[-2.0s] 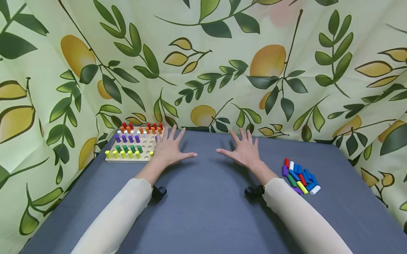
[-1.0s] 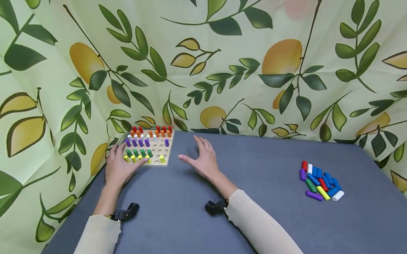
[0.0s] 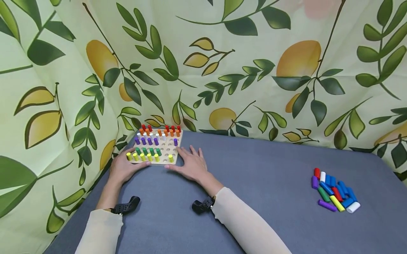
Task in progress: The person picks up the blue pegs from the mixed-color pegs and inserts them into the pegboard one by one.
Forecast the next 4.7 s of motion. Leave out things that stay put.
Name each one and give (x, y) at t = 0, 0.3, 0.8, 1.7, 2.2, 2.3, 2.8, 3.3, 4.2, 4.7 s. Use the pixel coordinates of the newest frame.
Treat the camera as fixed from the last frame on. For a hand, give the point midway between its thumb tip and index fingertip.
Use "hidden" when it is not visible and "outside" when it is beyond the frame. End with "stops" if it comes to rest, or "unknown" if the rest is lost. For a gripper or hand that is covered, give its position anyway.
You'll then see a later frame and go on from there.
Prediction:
wooden pegboard with colored pegs: (155, 147) (157, 147) (163, 149) (179, 153) (193, 154) (196, 155) (216, 156) (242, 157) (247, 157) (247, 157)
left hand: (141, 156) (141, 156) (147, 158) (163, 161) (176, 165) (178, 165) (199, 167) (227, 170) (231, 169) (230, 168)
right hand: (172, 157) (173, 159) (178, 161) (196, 165) (210, 167) (212, 168) (234, 171) (262, 171) (294, 163) (343, 159)

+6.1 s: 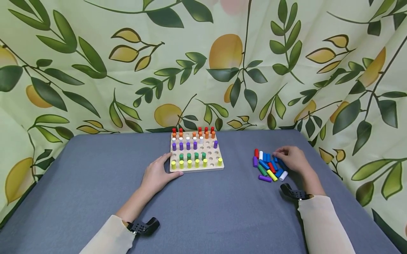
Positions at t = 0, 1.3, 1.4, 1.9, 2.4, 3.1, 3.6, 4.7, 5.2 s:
blue peg: (275, 157) (242, 131) (237, 127) (220, 145) (218, 148) stops
right hand: (278, 154) (244, 126) (240, 123) (222, 142) (222, 145) (221, 146) (221, 146) (218, 149) (225, 150)

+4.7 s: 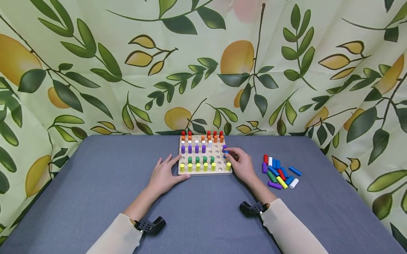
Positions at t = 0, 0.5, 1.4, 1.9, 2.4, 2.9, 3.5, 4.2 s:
blue peg: (295, 171) (295, 171) (295, 171) (295, 171) (289, 166) (284, 157) (245, 138) (224, 139)
right hand: (227, 153) (234, 154) (290, 156) (297, 170) (292, 168) (285, 159) (246, 140) (226, 141)

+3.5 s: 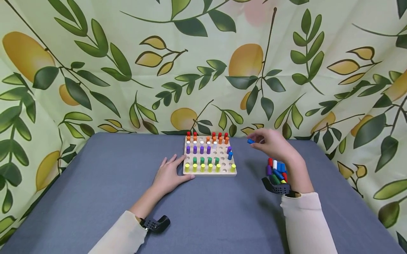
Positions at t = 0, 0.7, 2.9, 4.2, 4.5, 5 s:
blue peg: (251, 141) (231, 140) (225, 151) (224, 154) stops
right hand: (251, 143) (231, 142) (226, 151) (225, 154) stops

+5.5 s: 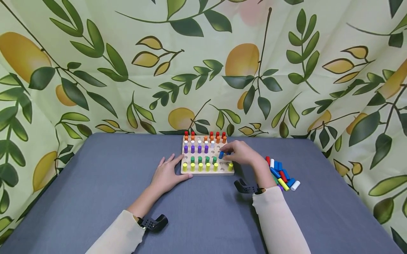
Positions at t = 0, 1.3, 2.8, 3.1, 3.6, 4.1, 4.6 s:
blue peg: hidden (286, 174) (285, 171) (286, 172) (287, 172) (289, 172) (291, 165)
right hand: (224, 155) (295, 171) (291, 173) (291, 174) (292, 170) (293, 171) (294, 164)

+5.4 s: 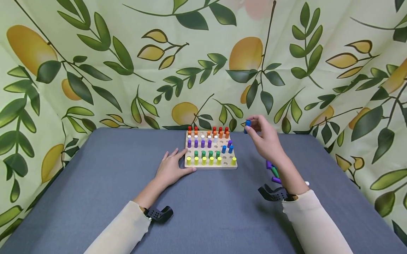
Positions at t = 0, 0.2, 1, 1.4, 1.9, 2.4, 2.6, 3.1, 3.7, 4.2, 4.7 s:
blue peg: (247, 126) (241, 122) (225, 124) (222, 132) (221, 136) (220, 140) (218, 141) (217, 146) stops
right hand: (250, 123) (243, 119) (227, 122) (225, 130) (223, 134) (221, 139) (221, 140) (219, 144) (218, 147) (219, 147) (219, 150)

